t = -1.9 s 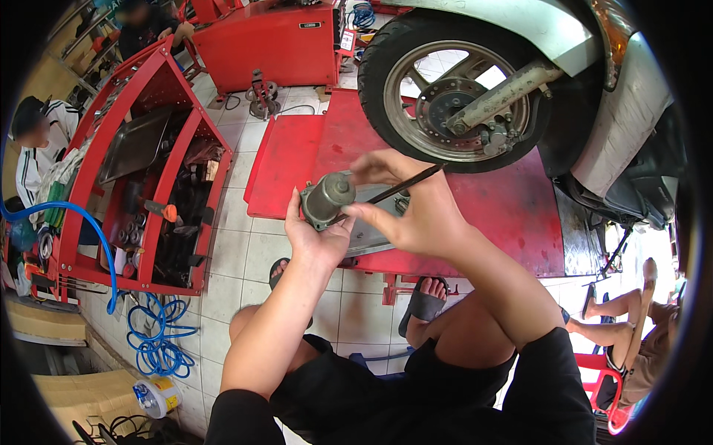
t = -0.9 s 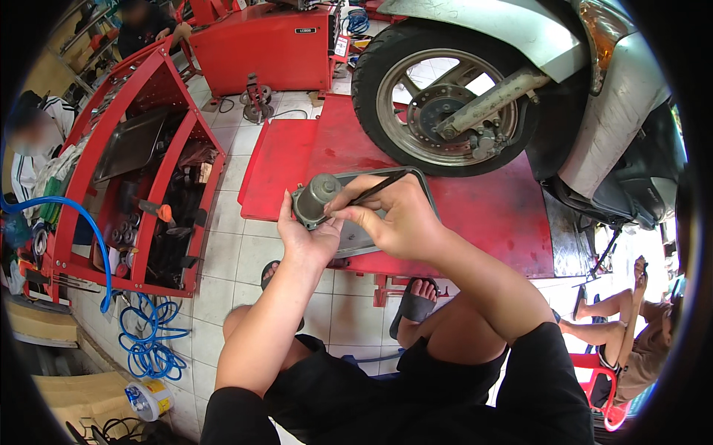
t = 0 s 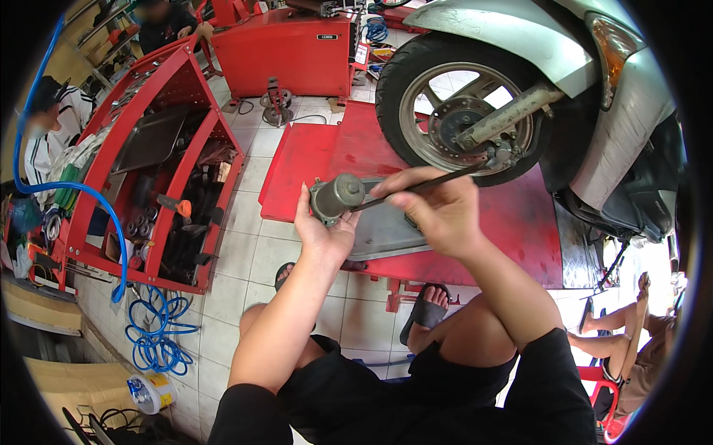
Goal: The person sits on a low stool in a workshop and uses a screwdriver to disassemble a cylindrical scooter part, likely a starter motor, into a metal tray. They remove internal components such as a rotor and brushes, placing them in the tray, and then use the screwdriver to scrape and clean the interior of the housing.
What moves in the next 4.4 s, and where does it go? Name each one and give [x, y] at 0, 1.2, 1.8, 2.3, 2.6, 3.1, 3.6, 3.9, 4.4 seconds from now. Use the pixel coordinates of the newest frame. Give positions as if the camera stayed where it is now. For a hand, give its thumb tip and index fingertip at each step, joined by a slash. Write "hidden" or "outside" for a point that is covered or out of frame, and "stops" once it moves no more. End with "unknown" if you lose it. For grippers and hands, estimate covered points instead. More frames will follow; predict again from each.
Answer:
gray cylindrical starter motor: [335, 198] [322, 203] [330, 206] [343, 208] [332, 201] [350, 205] [342, 199] [349, 199] [368, 216]
thin black screwdriver: [420, 186] [424, 190] [421, 213] [424, 214] [426, 195] [389, 204] [441, 189] [428, 205] [410, 225]
left hand: [303, 185]/[333, 179] [296, 179]/[334, 175] [293, 178]/[340, 174] [303, 181]/[347, 177] [299, 184]/[339, 177] [320, 186]/[348, 181] [309, 184]/[330, 180] [311, 179]/[335, 175] [359, 194]/[363, 179]
right hand: [394, 198]/[390, 189] [424, 171]/[408, 186] [408, 201]/[412, 207] [420, 196]/[417, 207] [432, 178]/[418, 190] [390, 193]/[380, 198] [459, 146]/[431, 181] [404, 177]/[405, 196] [369, 246]/[380, 226]

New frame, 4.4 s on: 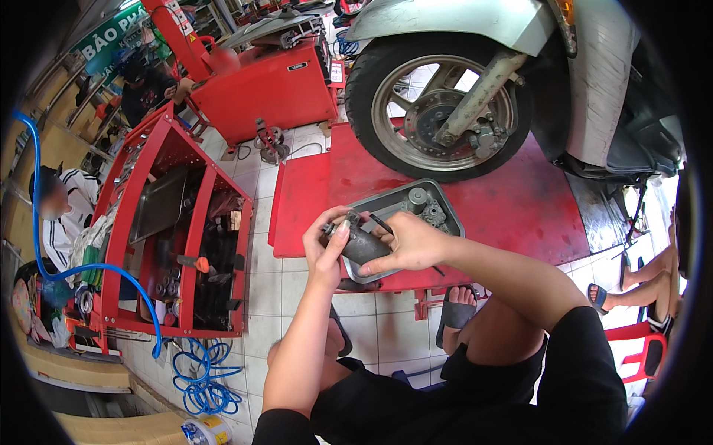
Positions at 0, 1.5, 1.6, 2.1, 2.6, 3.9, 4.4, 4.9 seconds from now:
gray cylindrical starter motor: [359, 243] [317, 243] [314, 244] [335, 247] [354, 254] [360, 253] stops
thin black screwdriver: [403, 240] [384, 249] [386, 245] [391, 208] [372, 222] [379, 221] stops
left hand: [341, 226]/[346, 209] [275, 223]/[308, 224] [274, 224]/[307, 224] [295, 219]/[330, 225] [319, 218]/[352, 217] [336, 215]/[355, 222] [337, 212]/[361, 219] [330, 213]/[359, 215]
right hand: [365, 271]/[377, 247] [384, 255]/[385, 250] [383, 252]/[387, 248] [371, 232]/[367, 222] [350, 245]/[347, 233] [361, 241]/[360, 230] [358, 243]/[358, 230] [354, 245]/[353, 229]

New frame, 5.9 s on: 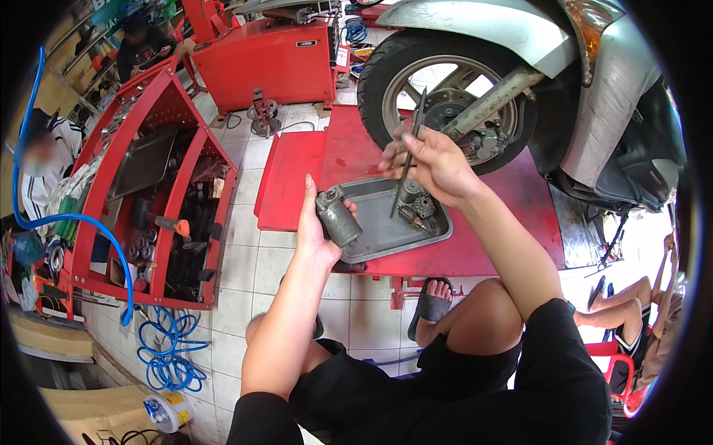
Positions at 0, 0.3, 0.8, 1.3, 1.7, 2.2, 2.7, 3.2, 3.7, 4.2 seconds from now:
gray cylindrical starter motor: [336, 218] [344, 222] [352, 228] [354, 230] [355, 231] [356, 236] [358, 235] [320, 220] [301, 217] [306, 216]
thin black screwdriver: [408, 154] [411, 156] [408, 160] [408, 164] [402, 167] [399, 165] [400, 170] [399, 160] [372, 227] [369, 236]
left hand: [303, 177]/[337, 194] [314, 179]/[346, 199] [326, 182]/[355, 198] [332, 186]/[357, 202] [331, 186]/[357, 202] [331, 190]/[359, 211] [336, 190]/[361, 211] [291, 182]/[318, 197] [269, 186]/[296, 194] [273, 183]/[302, 193]
right hand: [407, 131]/[393, 139] [417, 143]/[404, 144] [395, 167]/[385, 168] [385, 182]/[379, 170] [380, 185]/[376, 159] [375, 176]/[376, 156] [385, 181]/[377, 177] [384, 159]/[376, 159] [377, 247]/[372, 236] [375, 248]/[376, 244]

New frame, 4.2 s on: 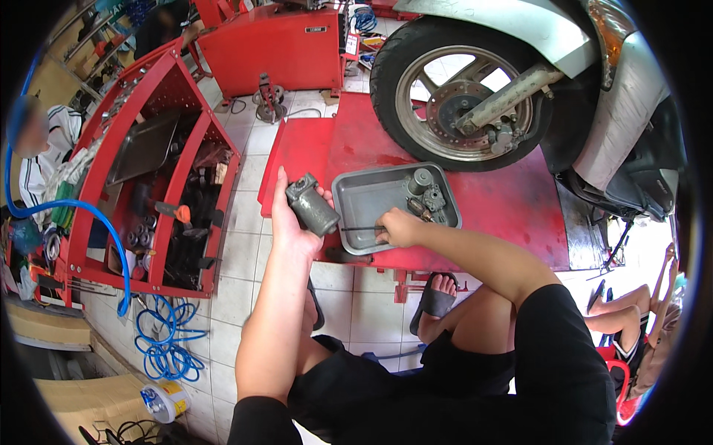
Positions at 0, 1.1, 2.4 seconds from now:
gray cylindrical starter motor: [312, 206] [344, 211] [360, 221]
thin black screwdriver: [374, 228] [402, 183] [385, 192]
left hand: [279, 170]/[308, 181] [314, 165]/[347, 184] [331, 170]/[369, 190]
right hand: [380, 241]/[381, 236] [391, 191]/[387, 187] [387, 199]/[378, 187]

